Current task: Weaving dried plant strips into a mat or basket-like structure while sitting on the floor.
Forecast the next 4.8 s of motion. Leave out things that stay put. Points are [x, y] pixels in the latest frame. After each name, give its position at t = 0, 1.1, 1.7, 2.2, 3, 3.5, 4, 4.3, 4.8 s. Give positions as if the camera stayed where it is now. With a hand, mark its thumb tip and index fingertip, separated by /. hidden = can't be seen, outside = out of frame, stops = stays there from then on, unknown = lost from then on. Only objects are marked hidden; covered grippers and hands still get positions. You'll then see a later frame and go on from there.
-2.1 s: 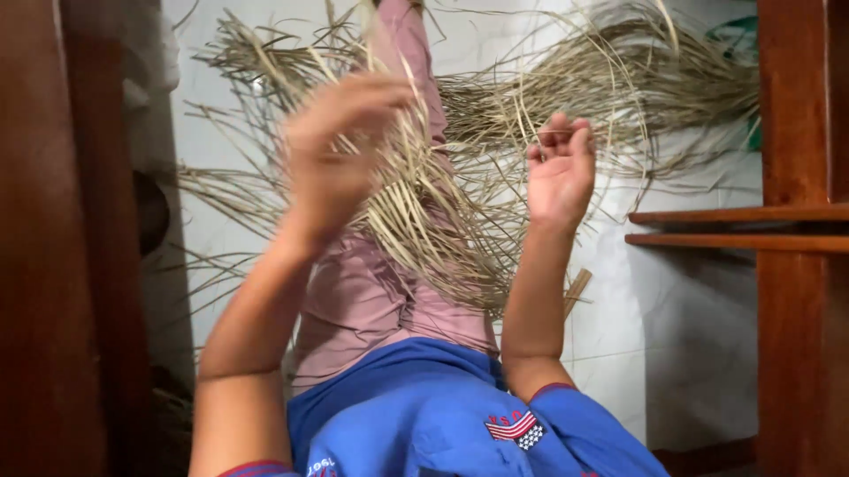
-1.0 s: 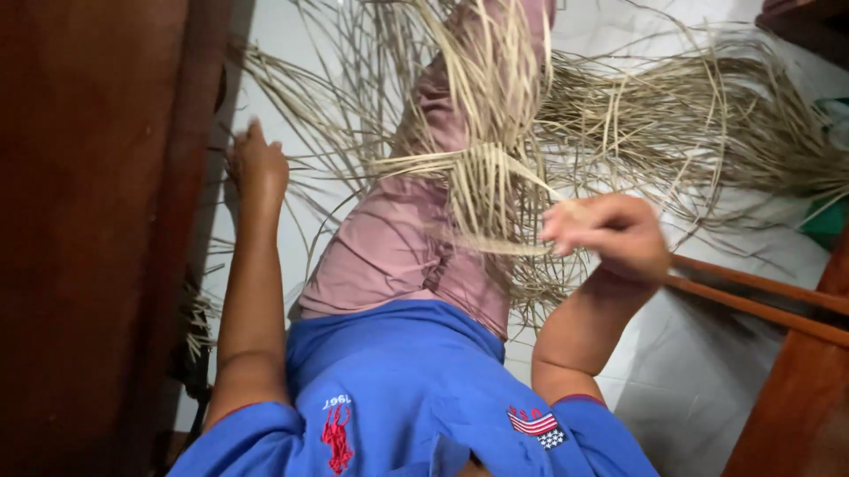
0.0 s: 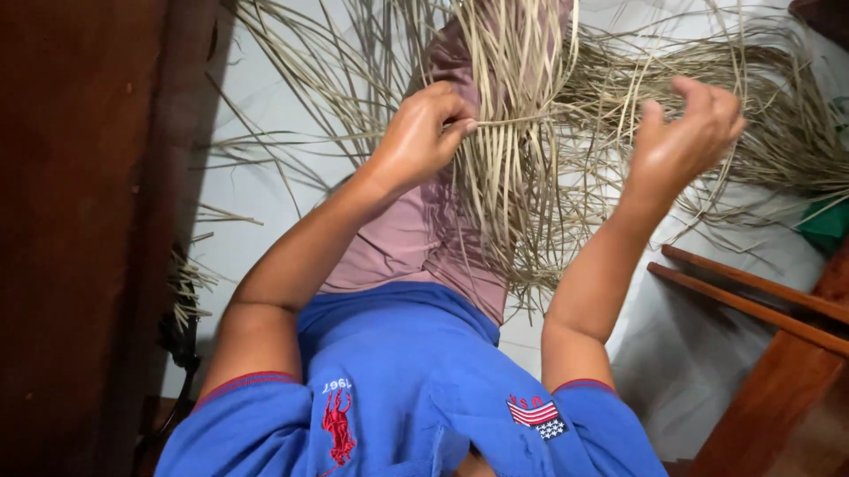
partly woven basket with loose strip ends: [504, 130] [489, 121] stops
left hand: [466, 124]/[467, 134] [467, 139]/[469, 139] [468, 145]/[469, 141] [464, 139]/[469, 144] [468, 135]/[482, 130] [471, 129]/[476, 129] [477, 146]/[479, 127] [470, 140]/[480, 130] [472, 140]/[478, 128]
right hand: [653, 107]/[659, 94] [473, 136]/[479, 132] [485, 115]/[499, 98] [470, 158]/[477, 157] [471, 163]/[479, 160] [476, 170]/[475, 167] [479, 117]/[490, 117] [488, 107]/[499, 112] [497, 110]/[498, 109]

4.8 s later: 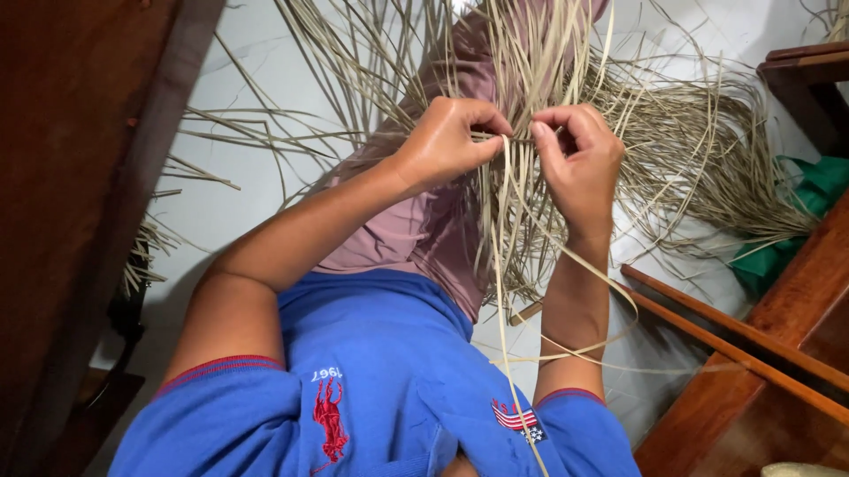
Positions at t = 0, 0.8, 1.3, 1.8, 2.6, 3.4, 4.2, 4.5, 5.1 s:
left hand: [500, 146]/[509, 137] [500, 147]/[509, 137] [501, 150]/[507, 143] [497, 141]/[501, 136] [505, 138]/[501, 137] [492, 141]/[506, 137] [500, 158]/[492, 144] [502, 158]/[499, 146] [506, 161]/[501, 144]
right hand: [536, 123]/[538, 122] [541, 134]/[539, 132] [513, 129]/[515, 124] [524, 121]/[534, 125] [518, 135]/[518, 138] [604, 101]/[601, 105] [593, 160]/[595, 151] [592, 162]/[586, 156] [542, 160]/[546, 139]

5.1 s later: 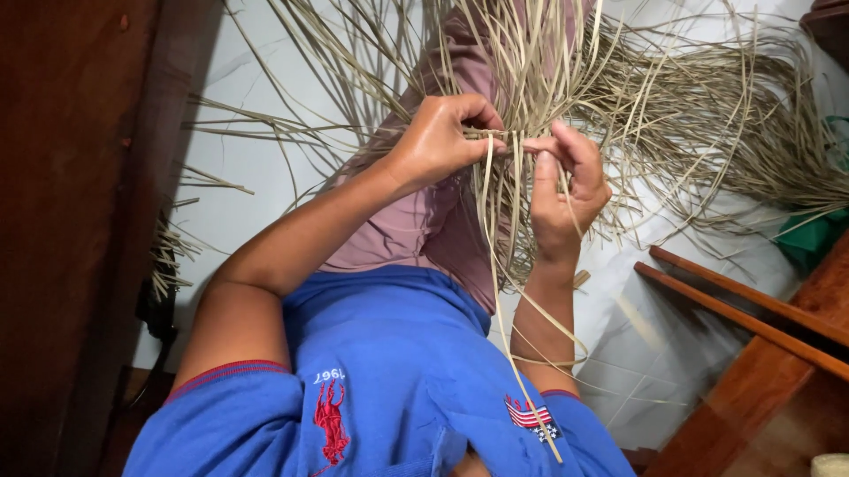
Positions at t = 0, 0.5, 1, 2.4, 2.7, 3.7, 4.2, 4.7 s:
left hand: [506, 152]/[500, 134] [504, 155]/[500, 136] [501, 152]/[502, 137] [500, 149]/[511, 133] [492, 146]/[506, 136] [493, 139]/[507, 130] [494, 142]/[514, 139] [497, 135]/[508, 128]
right hand: [541, 150]/[543, 127] [510, 152]/[508, 155] [517, 149]/[519, 156] [513, 139]/[525, 137] [518, 145]/[533, 142] [510, 149]/[515, 137] [522, 124]/[524, 124] [523, 124]/[529, 126]

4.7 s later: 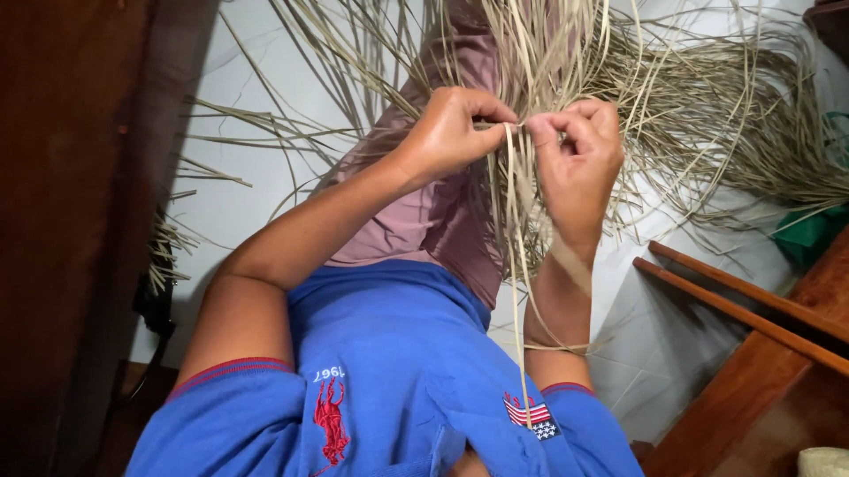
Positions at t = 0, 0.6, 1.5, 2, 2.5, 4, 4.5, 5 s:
partly woven basket with loose strip ends: [517, 127] [525, 129] [519, 139] [544, 135] [545, 127] [553, 131] stops
left hand: [505, 131]/[516, 124] [513, 134]/[521, 127] [542, 46]/[525, 66] [535, 132]/[534, 124] [533, 114]/[539, 112] [544, 125]/[541, 137] [551, 130]/[557, 131] [552, 133]/[571, 124]
right hand: [531, 119]/[537, 121] [531, 121]/[551, 137] [550, 140]/[547, 127] [539, 151]/[555, 130] [548, 142]/[543, 146] [567, 125]/[563, 136] [561, 117]/[563, 119] [566, 123]/[574, 115]

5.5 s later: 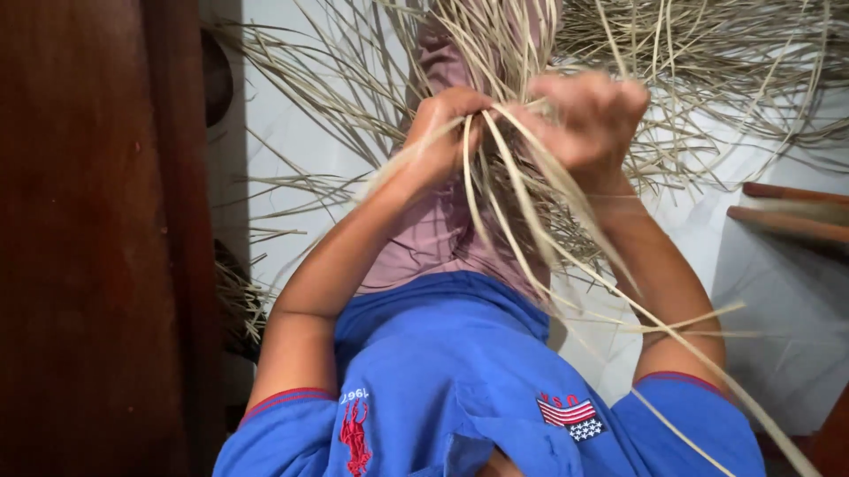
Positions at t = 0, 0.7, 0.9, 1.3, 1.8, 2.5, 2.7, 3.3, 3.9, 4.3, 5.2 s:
partly woven basket with loose strip ends: [491, 119] [505, 119] [495, 117] [477, 116] [468, 110] [457, 114] [458, 114] [460, 111] [466, 114] [466, 112] [467, 123]
left hand: [487, 118]/[498, 109] [502, 114]/[508, 117] [496, 99]/[495, 107] [483, 90]/[482, 93] [451, 72]/[455, 76] [436, 76]/[439, 80] [440, 75]/[437, 79] [442, 77]/[444, 77] [471, 119]/[461, 116] [467, 96]/[464, 102] [475, 118]/[467, 125]
right hand: [499, 90]/[519, 102] [518, 114]/[512, 98] [522, 107]/[517, 82] [502, 96]/[520, 95] [458, 172]/[497, 127] [423, 209]/[430, 166] [425, 210]/[428, 167] [462, 218]/[481, 165] [491, 104]/[486, 97] [470, 167]/[480, 175] outside

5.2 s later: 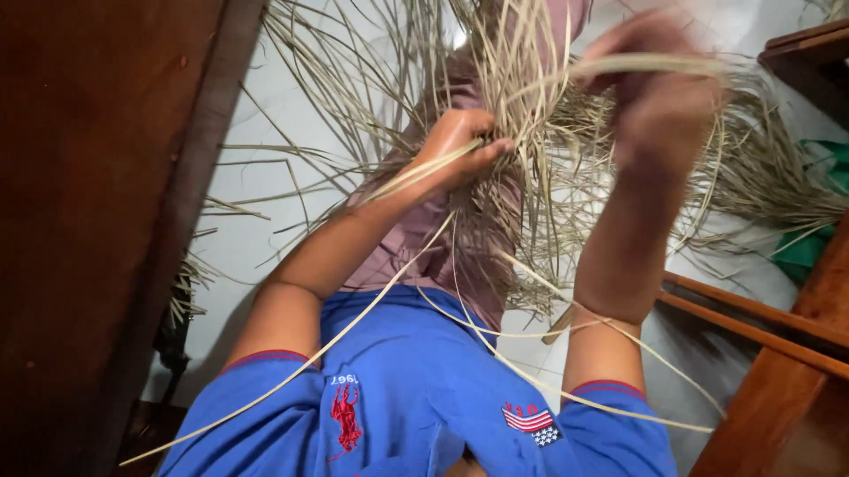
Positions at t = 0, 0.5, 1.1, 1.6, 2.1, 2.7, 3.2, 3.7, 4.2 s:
partly woven basket with loose strip ends: [507, 146] [505, 143] [492, 143] [525, 149] [547, 149] stops
long dried plant strip: hidden hidden hidden hidden [643, 150] [648, 159] [636, 195] [535, 187] [444, 226]
left hand: [508, 145]/[497, 149] [509, 122]/[513, 115] [425, 28]/[415, 16] [503, 117]/[485, 136] [478, 91]/[476, 80] [638, 169]/[677, 152] [631, 209]/[633, 214] [414, 178]/[444, 165] unknown
right hand: [656, 56]/[609, 35] [455, 212]/[486, 169] [485, 225]/[505, 183] [523, 360]/[538, 336] [619, 161]/[631, 154] [627, 178]/[629, 165] [653, 180]/[646, 174] [696, 223]/[695, 216] [713, 258]/[717, 250]

